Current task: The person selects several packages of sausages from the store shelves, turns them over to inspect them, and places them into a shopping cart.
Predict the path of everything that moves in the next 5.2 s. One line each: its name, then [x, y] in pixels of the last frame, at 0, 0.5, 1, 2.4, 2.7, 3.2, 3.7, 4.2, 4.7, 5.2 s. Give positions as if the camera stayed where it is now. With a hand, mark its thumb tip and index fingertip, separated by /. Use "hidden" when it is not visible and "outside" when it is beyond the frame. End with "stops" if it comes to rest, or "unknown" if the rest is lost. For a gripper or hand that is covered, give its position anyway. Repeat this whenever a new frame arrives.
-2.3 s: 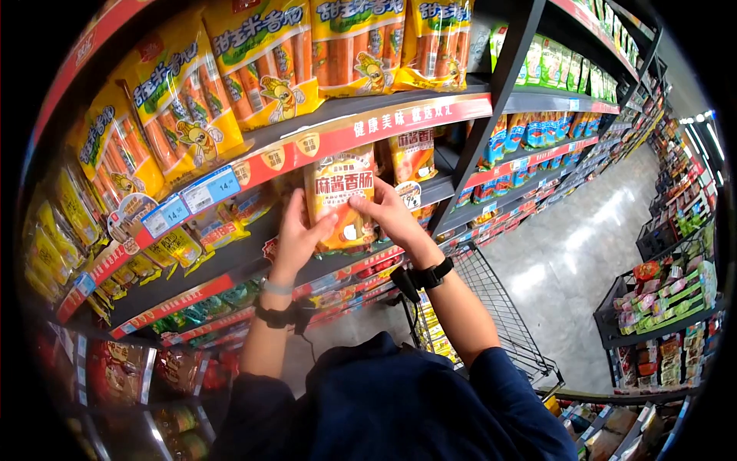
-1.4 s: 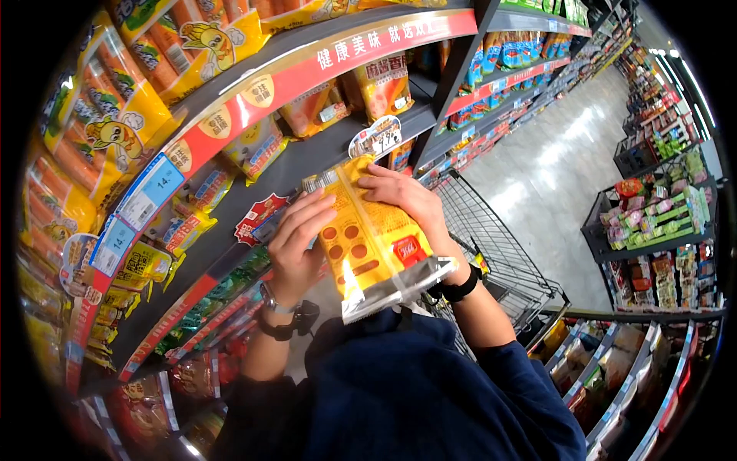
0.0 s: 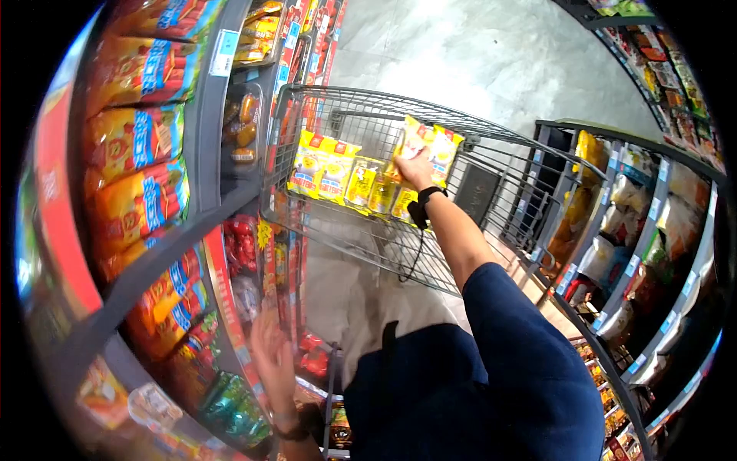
yellow and white sesame sausage pack: [91, 392] [91, 392] [91, 392] [227, 454] [245, 455] outside outside [266, 411] [387, 150] [386, 138]
left hand: [284, 339]/[256, 312] [298, 336]/[275, 315] [280, 392]/[264, 378] outside outside outside outside [277, 427]/[257, 414] [303, 353]/[293, 331] [318, 327]/[304, 306]
right hand: [395, 156]/[423, 145] [403, 154]/[423, 142] [386, 153]/[391, 147] outside outside outside outside [292, 422]/[258, 401] [383, 153]/[387, 150] [357, 147]/[367, 117]

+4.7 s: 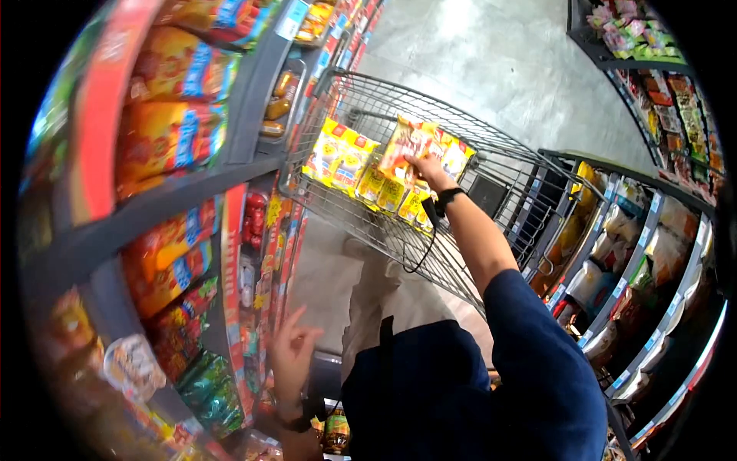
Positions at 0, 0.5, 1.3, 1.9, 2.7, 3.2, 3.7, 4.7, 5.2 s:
yellow and white sesame sausage pack: [95, 386] [95, 386] [95, 386] [95, 386] [154, 427] [216, 400] [262, 317] [368, 121] [360, 112]
left hand: [310, 330]/[302, 306] [328, 305]/[315, 283] [284, 377]/[273, 359] [242, 457]/[232, 454] outside [253, 459]/[227, 447] [281, 399]/[252, 384] [293, 345]/[277, 322] [282, 349]/[269, 327]
right hand: [405, 151]/[407, 150] [377, 144]/[392, 117] [400, 149]/[403, 132] [130, 445]/[105, 433] outside/[149, 458] outside [276, 407]/[271, 355] [350, 164]/[359, 139] [376, 186]/[384, 186]

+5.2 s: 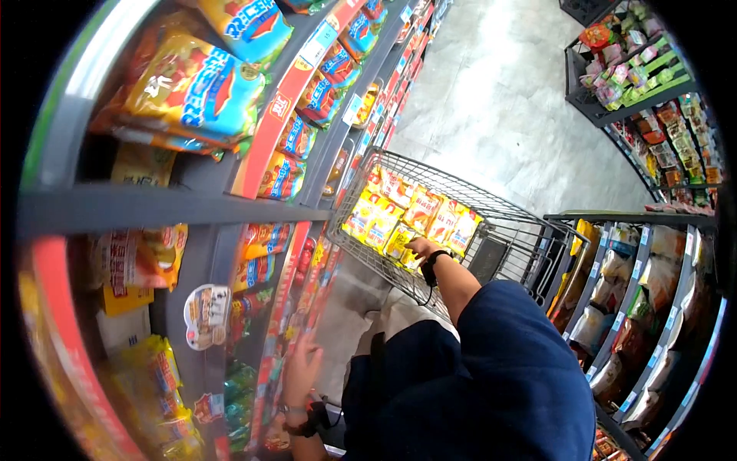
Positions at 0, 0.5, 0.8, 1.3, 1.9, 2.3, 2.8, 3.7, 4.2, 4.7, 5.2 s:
yellow sweet corn sausage pack: [76, 406] [76, 406] [76, 406] [76, 406] [76, 406] [74, 404] [120, 458] [222, 449] [263, 401] [300, 388] [305, 318]
wire shopping cart: [449, 236] [449, 236] [451, 239] [425, 258] [444, 273] stops
left hand: [319, 349]/[311, 331] [298, 411]/[289, 398] [289, 440]/[278, 429] outside outside outside outside outside [279, 449]/[266, 435] outside/[301, 440] [346, 378]/[325, 361]
right hand: [401, 242]/[407, 244] [406, 291]/[409, 282] [431, 307]/[431, 294] [382, 292]/[382, 280] unknown

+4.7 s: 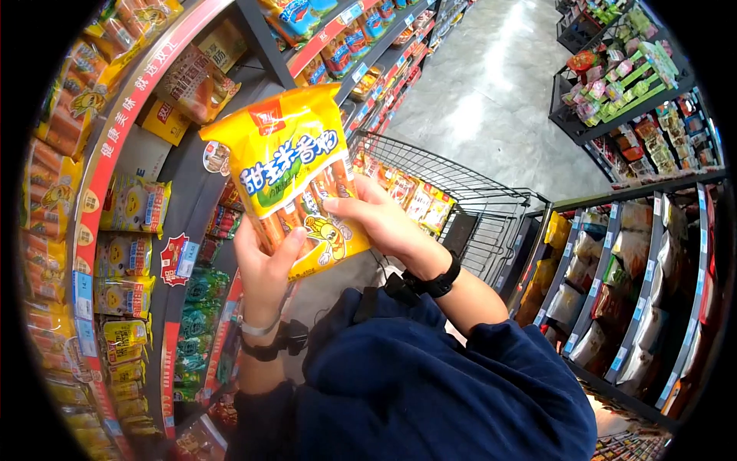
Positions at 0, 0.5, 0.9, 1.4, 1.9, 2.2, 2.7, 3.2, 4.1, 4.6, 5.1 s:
yellow sweet corn sausage pack: [290, 182] [317, 155] [411, 230] [424, 243] hidden hidden hidden hidden hidden hidden hidden
yellow sweet corn sausage pack: [44, 341] [44, 341] [44, 341] [44, 341] [44, 341] [44, 341] hidden hidden [237, 291] [374, 207] [417, 233]
left hand: [299, 224]/[280, 193] [330, 194]/[316, 175] [347, 246]/[349, 217] [343, 298]/[343, 274] [301, 317]/[291, 298] [220, 357]/[206, 342] [191, 418]/[178, 407] [181, 411]/[169, 400] [236, 313]/[226, 283] [332, 249]/[325, 227] [312, 287]/[306, 276]
right hand: [323, 197]/[309, 181] [316, 207]/[348, 137] [405, 208]/[410, 209] [403, 257]/[413, 255] [351, 227]/[351, 218] [181, 312]/[165, 292] [51, 352]/[47, 314] unknown

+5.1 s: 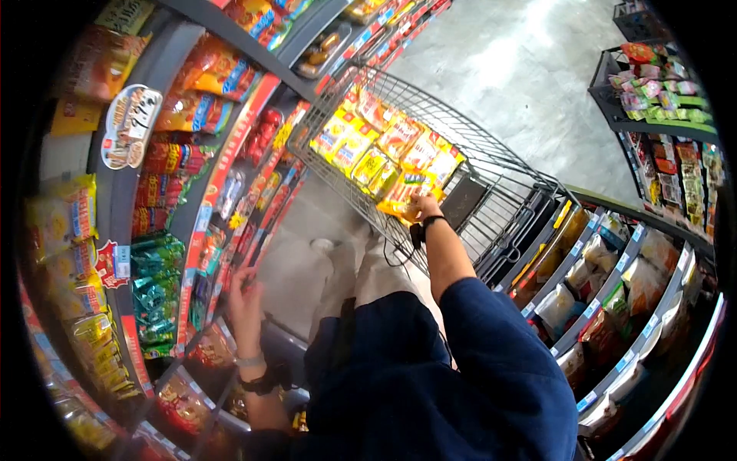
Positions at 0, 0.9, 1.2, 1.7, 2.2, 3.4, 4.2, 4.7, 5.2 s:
yellow sweet corn sausage pack: hidden hidden hidden hidden hidden [262, 235] [399, 190] [387, 183] [374, 169]
left hand: [258, 280]/[253, 265] [167, 328]/[150, 319] [129, 370]/[117, 367] [137, 385]/[128, 383] [132, 389]/[124, 384] [256, 267]/[253, 239] [227, 269]/[228, 250] [228, 296]/[227, 278] [217, 315]/[211, 297]
right hand: [409, 189]/[415, 186] [213, 178]/[209, 171] unknown

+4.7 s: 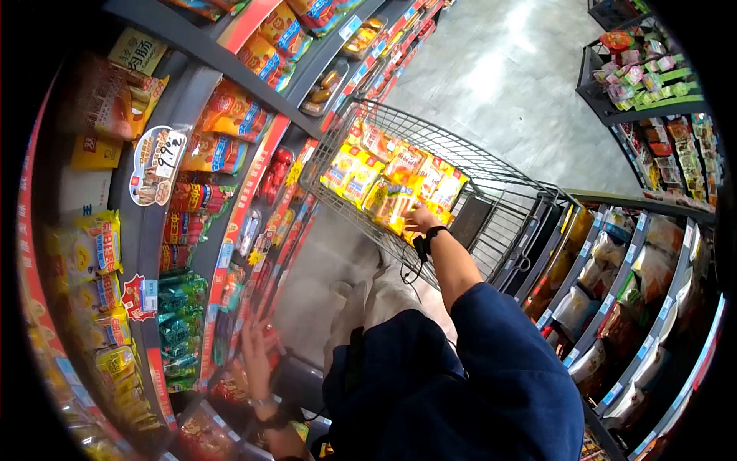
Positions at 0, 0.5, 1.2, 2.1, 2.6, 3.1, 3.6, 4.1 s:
yellow sweet corn sausage pack: [397, 211] [384, 198] hidden hidden hidden hidden hidden hidden
yellow sweet corn sausage pack: hidden hidden hidden [139, 417] [187, 348] [393, 194] [380, 196] hidden
left hand: [257, 326]/[255, 310] [246, 345]/[238, 329] [157, 405]/[133, 394] [168, 424]/[149, 406] [199, 368]/[183, 349] [228, 310]/[220, 288] [216, 312]/[209, 289] [195, 338]/[182, 316]
right hand: [402, 209]/[406, 207] [377, 210]/[372, 215] unknown

